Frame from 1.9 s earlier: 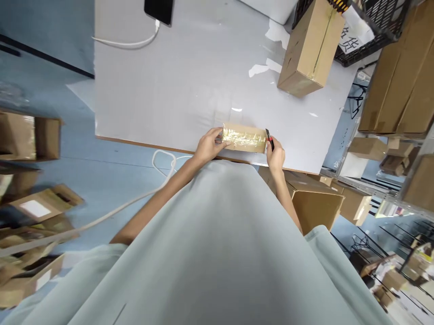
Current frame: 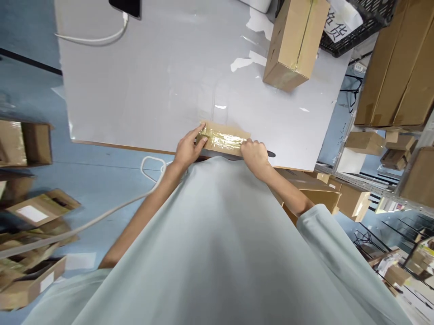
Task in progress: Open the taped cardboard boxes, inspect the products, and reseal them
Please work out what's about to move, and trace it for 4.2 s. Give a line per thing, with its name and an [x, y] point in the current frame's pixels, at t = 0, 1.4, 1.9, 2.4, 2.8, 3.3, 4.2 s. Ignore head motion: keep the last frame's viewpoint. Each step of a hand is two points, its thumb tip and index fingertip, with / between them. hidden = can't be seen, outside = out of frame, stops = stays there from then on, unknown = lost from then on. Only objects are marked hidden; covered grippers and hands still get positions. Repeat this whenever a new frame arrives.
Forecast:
small taped cardboard box: [226, 140] [234, 144] [236, 144] [226, 127] [237, 130] [238, 134] [241, 136]
red and black utility knife: [266, 152] [261, 162] [259, 167] [255, 147] [254, 137] [232, 144] [225, 144]
left hand: [209, 137]/[205, 124] [221, 140]/[226, 129] [215, 134]/[219, 134] [197, 130]/[200, 127] [212, 121]/[215, 116] [221, 125]/[225, 122] [224, 127]/[228, 126]
right hand: [251, 150]/[245, 152] [245, 151]/[242, 153] [266, 170]/[262, 168] [255, 137]/[251, 141] [254, 138]/[252, 135] [231, 145]/[231, 139] [227, 152]/[224, 151]

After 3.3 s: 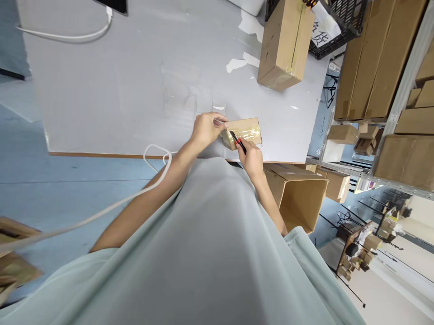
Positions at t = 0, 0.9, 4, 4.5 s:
small taped cardboard box: [243, 133] [245, 134] [218, 133] [229, 130]
red and black utility knife: [239, 143] [231, 144] [273, 141] [273, 141]
left hand: [227, 125]/[229, 123] [229, 127]/[232, 126] [200, 142]/[194, 126] [216, 144]/[213, 130]
right hand: [239, 144]/[236, 138] [235, 150]/[230, 150] unknown

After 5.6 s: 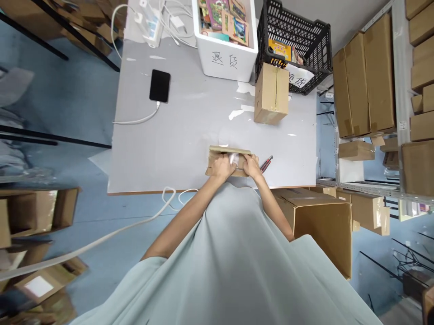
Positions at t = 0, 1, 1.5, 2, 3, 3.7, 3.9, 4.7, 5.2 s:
small taped cardboard box: [229, 161] [214, 174] stops
pink booklet: hidden [222, 144] [227, 150] [220, 129] [205, 148] [208, 152] [198, 151] [208, 137] [201, 152]
white foam wrapping sheet: [234, 160] [222, 143] [231, 141] [232, 130] [211, 150] [228, 148] [222, 148] [218, 136] [226, 148]
left hand: [232, 162]/[226, 158] [213, 147]/[212, 149] [211, 143]/[214, 144] [219, 138]/[211, 134] [200, 144]/[209, 147] [191, 145]/[195, 149] [181, 145]/[186, 148] [207, 144]/[208, 154] [182, 139]/[196, 145]
right hand: [246, 162]/[240, 154] [232, 166]/[234, 145] [252, 130]/[253, 128] [228, 134]/[233, 137] [213, 147]/[219, 149] [242, 140]/[242, 142] [267, 136]/[268, 138] [209, 161]/[212, 154] [279, 135]/[282, 133]

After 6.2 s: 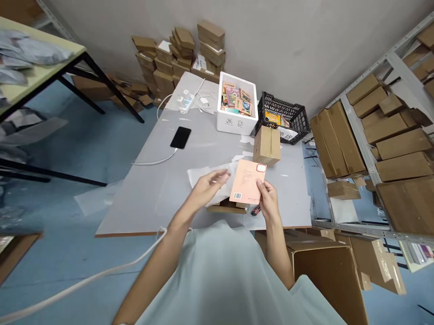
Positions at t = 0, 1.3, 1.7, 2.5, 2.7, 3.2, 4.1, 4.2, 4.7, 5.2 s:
pink booklet: [248, 181] [238, 177] [244, 182] [224, 187] [226, 187] [229, 186] [230, 180] [232, 184] [238, 109] [238, 109]
left hand: [228, 176]/[228, 173] [224, 180]/[223, 179] [242, 204]/[248, 204] [181, 192]/[191, 196] [187, 197]/[190, 187] [201, 191]/[204, 191] unknown
right hand: [258, 180]/[253, 183] [246, 176]/[244, 177] [241, 176]/[227, 178] [217, 203]/[224, 202] [223, 198]/[230, 195] [225, 200]/[225, 205] [237, 201]/[228, 186] [248, 195]/[243, 181] [254, 126]/[253, 126] [241, 181]/[244, 173]

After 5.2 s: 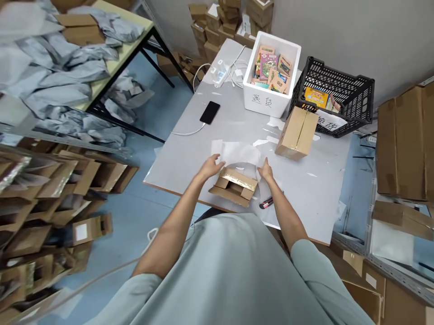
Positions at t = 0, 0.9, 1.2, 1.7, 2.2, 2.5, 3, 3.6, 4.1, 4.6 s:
small taped cardboard box: [234, 187] [234, 187] [234, 187] [234, 187] [234, 187] [234, 187] [234, 187] [237, 188] [237, 187] [172, 201]
white foam wrapping sheet: [237, 153] [205, 167] [221, 175] [216, 187] [217, 206] [229, 201] [236, 189] [237, 189] [238, 187] [179, 196]
left hand: [227, 161]/[222, 155] [201, 158]/[198, 154] [205, 179]/[212, 179] [211, 190]/[218, 185] [218, 201]/[219, 205] [223, 193]/[225, 190] [228, 192]/[232, 190] [234, 193]/[236, 191] [217, 183]/[220, 189] [146, 208]/[162, 208]

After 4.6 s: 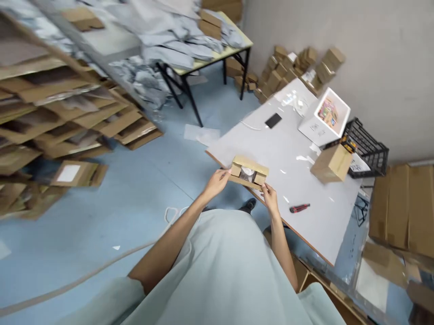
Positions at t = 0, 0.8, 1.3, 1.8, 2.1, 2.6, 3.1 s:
small taped cardboard box: [248, 173] [4, 170] outside outside outside hidden hidden
white foam wrapping sheet: [248, 172] outside outside hidden hidden hidden hidden
right hand: [262, 184]/[260, 184] [21, 152]/[65, 159] outside unknown

